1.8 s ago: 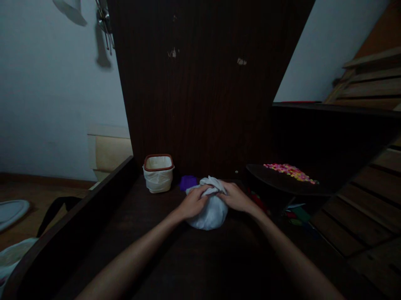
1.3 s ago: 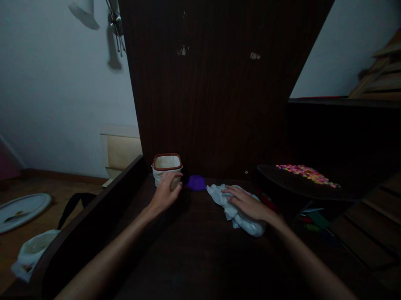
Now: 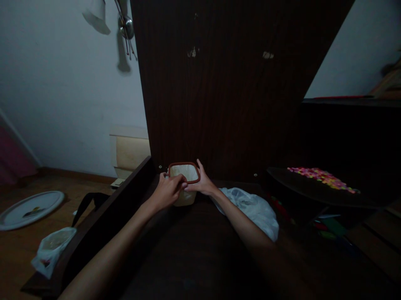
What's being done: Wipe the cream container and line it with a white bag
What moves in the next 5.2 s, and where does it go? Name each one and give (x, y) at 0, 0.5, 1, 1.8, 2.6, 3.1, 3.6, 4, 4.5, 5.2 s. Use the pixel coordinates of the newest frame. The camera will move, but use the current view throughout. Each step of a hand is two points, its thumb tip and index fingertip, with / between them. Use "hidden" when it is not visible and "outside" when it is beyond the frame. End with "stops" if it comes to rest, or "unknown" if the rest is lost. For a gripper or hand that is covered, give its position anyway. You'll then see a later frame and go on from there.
cream plastic container: (185, 185) (190, 189) (190, 190) (187, 195) (187, 195) (187, 195) (187, 195) (187, 195) (187, 195) (184, 188)
reddish-brown rim ring: (184, 172) (189, 175) (181, 159) (154, 209) (157, 216) stops
small white liner bag: (185, 179) (191, 184) (189, 185) (186, 188) (190, 179) (185, 166) (196, 165) (207, 158) (193, 164) (158, 158)
left hand: (184, 184)/(185, 185) (188, 185)/(188, 188) (179, 170)/(178, 171) (151, 222)/(150, 226) (175, 197)/(171, 192) (156, 165)/(160, 166) (198, 159)/(194, 149) (188, 162)/(188, 136) (180, 162)/(189, 154) (156, 164)/(159, 156)
right hand: (185, 190)/(198, 158) (188, 196)/(202, 159) (189, 197)/(199, 163) (204, 192)/(205, 193) (203, 162)/(206, 163) (202, 159)/(207, 162) (191, 161)/(193, 143) (211, 142)/(206, 143) (196, 158)/(192, 154) (186, 190)/(185, 186)

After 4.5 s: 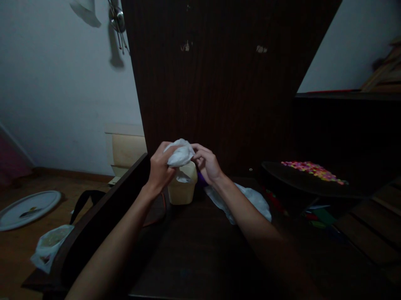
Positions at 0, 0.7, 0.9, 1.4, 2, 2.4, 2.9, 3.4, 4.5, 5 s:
cream plastic container: (182, 187) (180, 184) (182, 184) (191, 196) (193, 197) (193, 197) (196, 197) (199, 212) (205, 211) (205, 211)
small white liner bag: (180, 155) (152, 154) (157, 160) (171, 168) (170, 171) (169, 174) (169, 174) (169, 174) (173, 173) (162, 172)
large white plastic bag: (241, 203) (241, 203) (241, 203) (241, 203) (240, 205) (249, 203) (253, 143) (199, 173) (202, 176) (203, 168)
left hand: (175, 158)/(183, 150) (151, 160)/(155, 152) (160, 166)/(158, 156) (168, 175)/(170, 171) unknown
right hand: (190, 154)/(186, 149) (182, 185)/(181, 181) (189, 185)/(187, 186) (200, 201)/(198, 202) (234, 211)/(228, 196) (251, 188)/(240, 183) (266, 129)/(269, 124) (216, 152)/(212, 150) (217, 167)/(221, 163) (214, 152)/(218, 143)

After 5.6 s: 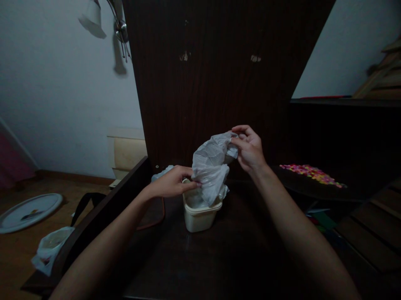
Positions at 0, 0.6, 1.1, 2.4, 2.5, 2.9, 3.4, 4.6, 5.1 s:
large white plastic bag: (211, 167) (194, 158) (196, 163) (210, 166) (208, 171) (206, 193) (202, 190) (200, 209) (200, 210)
left hand: (202, 186)/(204, 181) (171, 133)/(169, 136) (183, 145)/(181, 123) (188, 158)/(179, 170) (190, 166)/(187, 176) (197, 184)/(205, 176) (177, 167)/(178, 160) (182, 185)/(188, 186) (176, 188)/(177, 180)
right hand: (228, 140)/(234, 131) (227, 145)/(226, 141) (225, 147)/(231, 141) (246, 138)/(244, 143) (242, 142)/(242, 149) (221, 163)/(222, 155) (230, 166)/(225, 153) (227, 213)/(233, 218) (222, 188)/(219, 188)

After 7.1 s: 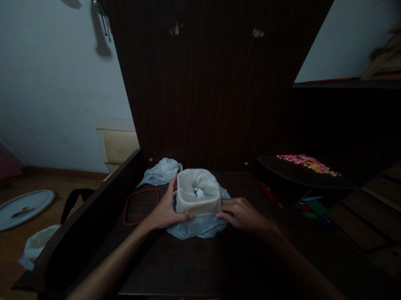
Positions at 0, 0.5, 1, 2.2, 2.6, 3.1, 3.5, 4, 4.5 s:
left hand: (194, 216)/(177, 172) (214, 211)/(215, 196) (215, 205)/(217, 207) (197, 170)/(200, 172) (193, 165)/(197, 167) (208, 166)/(207, 169) (201, 168)/(203, 171) (212, 171)/(211, 174) (213, 175)/(211, 177)
right hand: (217, 215)/(220, 219) (211, 172)/(214, 177) (208, 165)/(211, 170) (222, 203)/(229, 210) (219, 209)/(227, 214) (224, 199)/(223, 205) (222, 191)/(228, 198) (222, 196)/(227, 205) (218, 190)/(223, 202)

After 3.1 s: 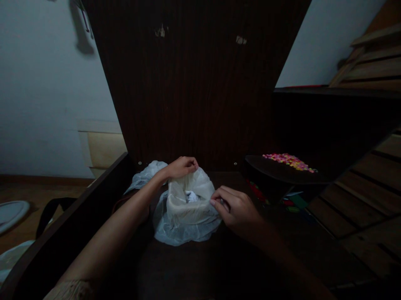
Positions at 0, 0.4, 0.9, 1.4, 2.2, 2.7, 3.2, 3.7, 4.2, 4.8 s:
left hand: (198, 168)/(197, 171) (192, 170)/(194, 173) (202, 173)/(201, 176) (203, 177)/(202, 179) (209, 175)/(207, 180) (208, 169)/(202, 182) (199, 182)/(200, 182) (176, 184)/(169, 181) (179, 221)/(173, 235) (181, 225)/(178, 239)
right hand: (213, 201)/(213, 206) (211, 193)/(217, 200) (212, 198)/(217, 206) (208, 192)/(213, 203) (211, 196)/(217, 205) (215, 201)/(217, 212) (209, 183)/(211, 196) (205, 185)/(203, 187) (205, 188)/(200, 188) (190, 194)/(185, 194)

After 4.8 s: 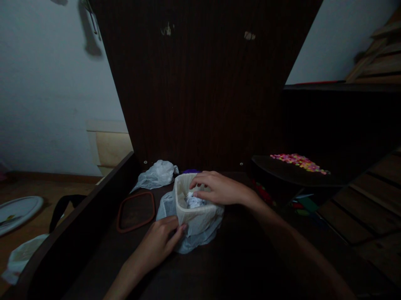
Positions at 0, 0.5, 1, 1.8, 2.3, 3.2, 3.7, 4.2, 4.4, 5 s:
left hand: (187, 226)/(184, 239) (186, 225)/(183, 240) (177, 218)/(170, 223) (196, 215)/(190, 213) (203, 216)/(195, 213) (203, 217)/(191, 215) (200, 195)/(196, 190) (203, 175)/(207, 177) (202, 175)/(206, 178) (206, 176)/(208, 177)
right hand: (196, 195)/(190, 194) (194, 211)/(191, 208) (196, 213)/(189, 210) (204, 197)/(197, 200) (199, 205)/(199, 203) (214, 214)/(209, 213) (212, 216)/(204, 190) (209, 214)/(207, 201) (207, 213)/(210, 210) (202, 217)/(205, 187)

